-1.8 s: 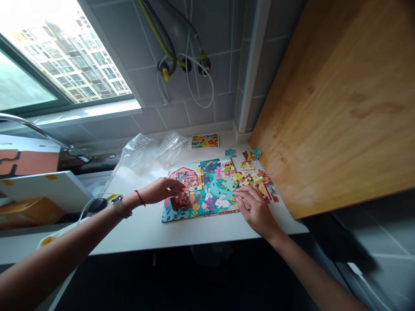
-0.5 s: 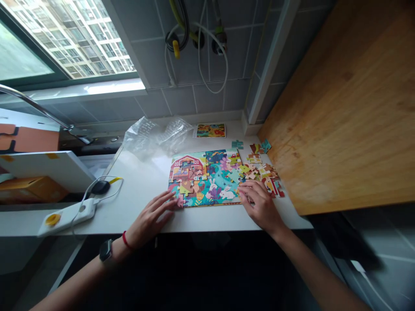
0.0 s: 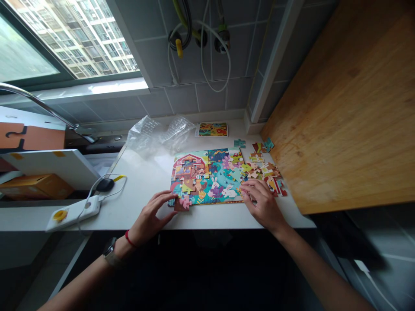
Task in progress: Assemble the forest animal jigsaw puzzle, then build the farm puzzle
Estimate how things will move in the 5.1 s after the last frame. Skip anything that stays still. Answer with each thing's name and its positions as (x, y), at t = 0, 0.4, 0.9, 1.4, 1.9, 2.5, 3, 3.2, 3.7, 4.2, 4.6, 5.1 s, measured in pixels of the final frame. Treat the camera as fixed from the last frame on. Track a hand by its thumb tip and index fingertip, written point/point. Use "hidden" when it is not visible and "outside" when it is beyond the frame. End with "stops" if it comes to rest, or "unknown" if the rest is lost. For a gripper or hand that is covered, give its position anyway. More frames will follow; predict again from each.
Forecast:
pink and brown corner puzzle piece: (183, 203) (189, 198) (190, 197) (190, 198) (196, 196) (230, 194) (225, 197) (218, 199) (177, 199) stops
left hand: (176, 208)/(178, 195) (181, 204)/(188, 200) (184, 205)/(190, 197) (186, 203)/(185, 192) (194, 202)/(192, 191) (234, 203)/(228, 190) (225, 209)/(223, 189) (213, 209)/(212, 191) (172, 206)/(173, 193) (172, 204)/(174, 193) (171, 205)/(172, 194) (166, 205)/(170, 190)
right hand: (244, 191)/(238, 188) (244, 191)/(238, 188) (244, 191)/(237, 188) (244, 191)/(237, 188) (244, 191)/(237, 188) (234, 218)/(226, 198) (235, 226)/(223, 203) (228, 220)/(219, 209) (226, 216)/(218, 213) (224, 219)/(216, 216) (225, 216)/(218, 212) (229, 205)/(224, 203)

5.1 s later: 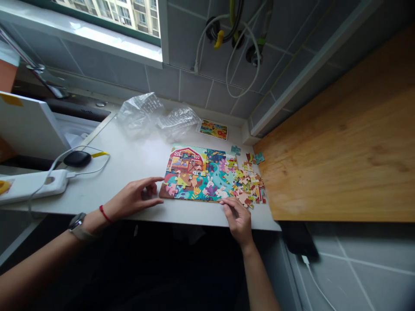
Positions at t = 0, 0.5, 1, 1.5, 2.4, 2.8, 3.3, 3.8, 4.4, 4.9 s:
red barn puzzle piece: (263, 194) (263, 194) (265, 194) (267, 194) (252, 179) (195, 162) (192, 166) (184, 163) stops
left hand: (163, 197)/(166, 181) (168, 158)/(171, 160) (167, 160)/(170, 161) (167, 158)/(170, 160) (165, 154)/(169, 157) (164, 154)/(168, 157) (168, 157)/(172, 158) (172, 165)/(175, 163) stops
right hand: (227, 206)/(221, 203) (230, 204)/(226, 203) (240, 202)/(247, 194) (261, 196)/(264, 190) (247, 184)/(246, 172) (195, 162)/(188, 154) (189, 170)/(185, 162) (188, 161)/(182, 159) (187, 161)/(184, 159) (188, 163)/(186, 155)

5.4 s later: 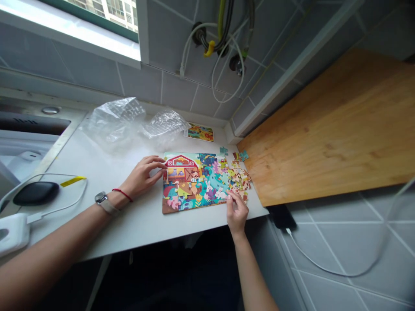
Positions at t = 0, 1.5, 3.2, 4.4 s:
peach and brown puzzle piece: (237, 188) hidden (234, 191) (233, 201)
left hand: (165, 171)/(167, 170) (165, 167)/(164, 164) (177, 183)/(190, 174) (228, 260)/(221, 256)
right hand: (229, 197)/(225, 193) (231, 198)/(224, 194) (234, 199)/(233, 190) (227, 208)/(229, 194)

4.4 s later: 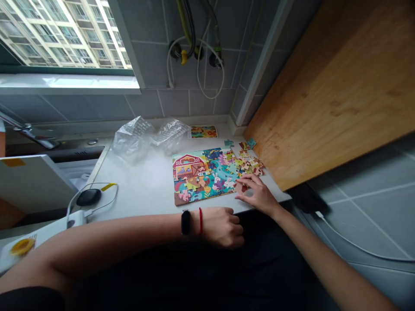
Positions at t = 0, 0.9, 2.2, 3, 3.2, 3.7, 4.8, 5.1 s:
teal puzzle piece: (251, 143) (251, 143) (251, 143) (248, 138) (248, 139) (210, 164) (202, 178) hidden
peach and brown puzzle piece: (239, 186) (221, 173) (218, 175) stops
left hand: (240, 242)/(232, 238) (208, 183)/(207, 186) (205, 180)/(206, 183) (205, 180)/(204, 185) (205, 180)/(204, 185) (202, 173)/(205, 170) (183, 158)/(195, 161) (181, 159)/(196, 164)
right hand: (235, 194)/(236, 180) (214, 179)/(219, 163) (221, 173)/(220, 171) (245, 145)/(245, 144) (241, 146)/(243, 142) (214, 164)/(208, 165) (194, 192)/(192, 184) (195, 192)/(189, 188)

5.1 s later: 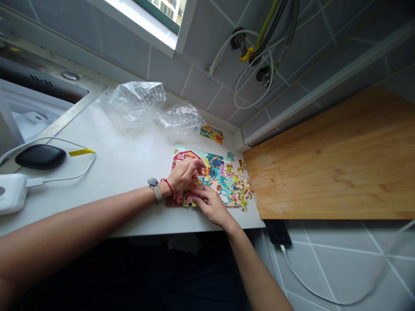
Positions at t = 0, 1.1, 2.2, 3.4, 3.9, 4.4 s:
left hand: (199, 160)/(206, 170) (199, 160)/(204, 171) (176, 209)/(182, 203) (166, 207)/(180, 206) (174, 212)/(186, 201) (174, 204)/(176, 182)
right hand: (193, 198)/(186, 191) (193, 195)/(193, 185) (194, 209)/(189, 203) (190, 210)/(184, 199) (191, 207)/(191, 193) (193, 207)/(191, 200)

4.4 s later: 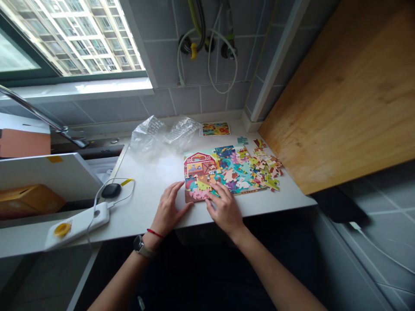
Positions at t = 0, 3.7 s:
right hand: (208, 199)/(204, 194) (267, 176)/(268, 169)

